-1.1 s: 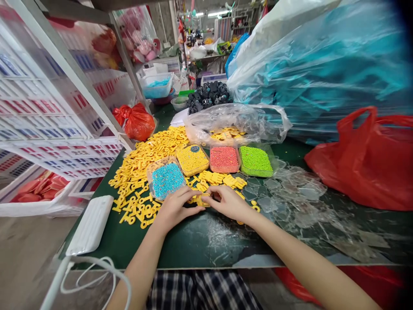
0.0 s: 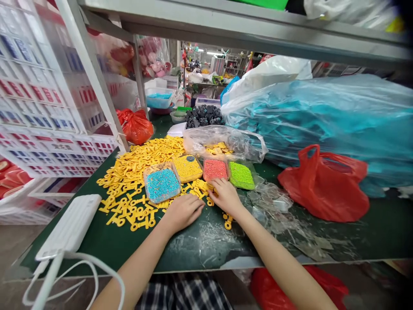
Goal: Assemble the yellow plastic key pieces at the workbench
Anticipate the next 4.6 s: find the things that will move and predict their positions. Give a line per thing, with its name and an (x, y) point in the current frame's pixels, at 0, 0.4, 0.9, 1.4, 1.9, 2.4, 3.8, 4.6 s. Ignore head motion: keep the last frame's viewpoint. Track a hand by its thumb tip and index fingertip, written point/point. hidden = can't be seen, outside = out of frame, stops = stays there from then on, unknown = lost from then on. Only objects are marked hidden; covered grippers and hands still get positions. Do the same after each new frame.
yellow plastic key piece: hidden hidden (202, 212) (199, 213) (193, 217) (191, 220) (190, 220) (194, 222)
left hand: (203, 208)/(205, 207) (197, 201)/(203, 198) (199, 210)/(200, 211) (194, 212)/(196, 214) (185, 194)/(189, 195) (173, 179)/(173, 181) (174, 186)/(172, 185) (197, 212)/(199, 214)
right hand: (208, 191)/(206, 186) (212, 188)/(209, 186) (204, 222)/(201, 208) (202, 220)/(202, 210) (198, 225)/(198, 213) (197, 226)/(195, 217) (198, 218)/(195, 218) (197, 232)/(198, 218)

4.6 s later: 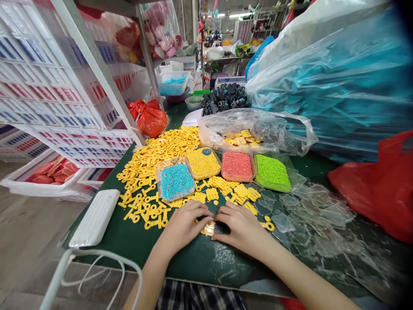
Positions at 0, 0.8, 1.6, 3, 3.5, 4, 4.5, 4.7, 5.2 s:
left hand: (212, 218)/(214, 219) (212, 224)/(217, 219) (210, 220)/(215, 207) (220, 176)/(213, 178) (213, 225)/(210, 225) (212, 226)/(215, 223) (213, 226)/(217, 222) (206, 220)/(212, 217) (200, 224)/(199, 225)

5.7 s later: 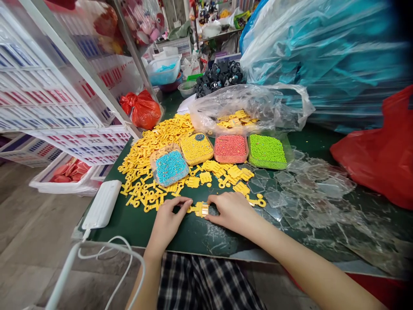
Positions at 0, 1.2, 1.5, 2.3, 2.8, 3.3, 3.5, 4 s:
yellow plastic key piece: (200, 209) (201, 200) (201, 196) (198, 205) stops
left hand: (191, 201)/(192, 202) (188, 191)/(190, 193) (189, 188)/(191, 191) (187, 203)/(191, 202) (179, 204)/(180, 203) (187, 203)/(187, 205) (188, 204)/(190, 206) (190, 206)/(193, 208)
right hand: (207, 215)/(210, 208) (208, 207)/(208, 196) (209, 203)/(208, 192) (204, 211)/(205, 199) (203, 213)/(203, 199) (199, 211)/(199, 202) (199, 211)/(200, 201) (193, 215)/(198, 200)

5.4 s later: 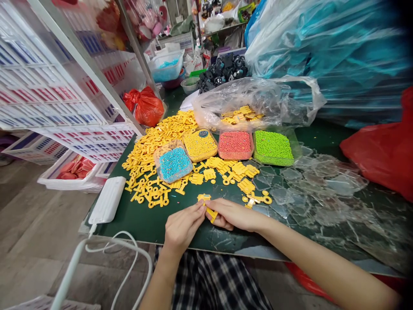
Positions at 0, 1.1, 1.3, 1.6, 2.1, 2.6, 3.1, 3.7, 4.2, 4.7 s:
yellow plastic key piece: (209, 209) (201, 200) (200, 199) (202, 200) (207, 202) (205, 202) (204, 201) stops
left hand: (203, 214)/(209, 210) (171, 190)/(169, 192) (198, 198)/(195, 200) (191, 195)/(187, 195) (195, 198)/(192, 200) (196, 199)/(193, 203) (196, 197)/(194, 201) (200, 197)/(200, 202) (199, 159)/(206, 161) (216, 138)/(218, 140)
right hand: (200, 200)/(210, 218) (198, 203)/(205, 201) (196, 203)/(203, 201) (196, 215)/(200, 191) (211, 217)/(212, 200) (209, 213)/(213, 200) (206, 211)/(212, 201) (205, 211)/(212, 201) (209, 187)/(215, 187) (215, 183)/(218, 183)

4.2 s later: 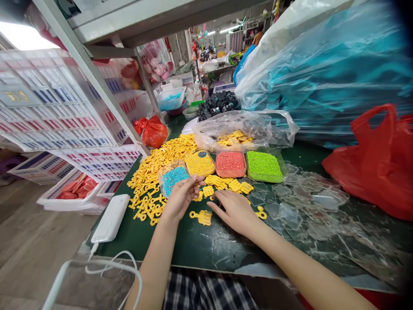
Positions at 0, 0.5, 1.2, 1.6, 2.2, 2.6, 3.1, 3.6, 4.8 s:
left hand: (199, 176)/(205, 178) (213, 158)/(216, 160) (233, 168)/(230, 171) (236, 174)/(232, 179) (209, 220)/(209, 221) (209, 221)/(211, 219) (203, 212)/(205, 210) (203, 211)/(205, 210) (218, 192)/(215, 198)
right hand: (208, 203)/(214, 203) (214, 199)/(217, 199) (217, 197)/(219, 197) (217, 200)/(219, 198) (208, 229)/(213, 217) (208, 228)/(213, 217) (223, 212)/(221, 208) (221, 209)/(222, 210) (225, 183)/(223, 184)

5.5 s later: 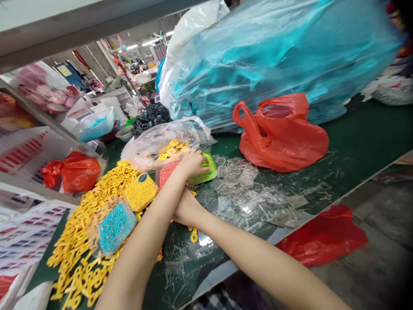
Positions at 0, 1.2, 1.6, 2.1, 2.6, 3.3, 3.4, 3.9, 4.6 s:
yellow plastic key piece: (152, 259) (152, 259) (153, 257) (154, 253) (155, 254) (153, 253) (151, 254) (139, 262) (150, 257)
left hand: (211, 169)/(209, 165) (150, 232)/(152, 229) (147, 261)/(151, 259) (153, 262)/(159, 256) (145, 259)/(151, 251) (156, 262)/(163, 252) (154, 261)/(161, 250) (150, 263)/(156, 255) (137, 252)/(145, 243)
right hand: (163, 206)/(155, 190) (158, 237)/(160, 232) (159, 269)/(163, 245) (158, 265)/(163, 253) (162, 263)/(165, 255) (161, 261)/(167, 254) (158, 260)/(165, 253) (153, 238)/(138, 259) (209, 157)/(200, 159)

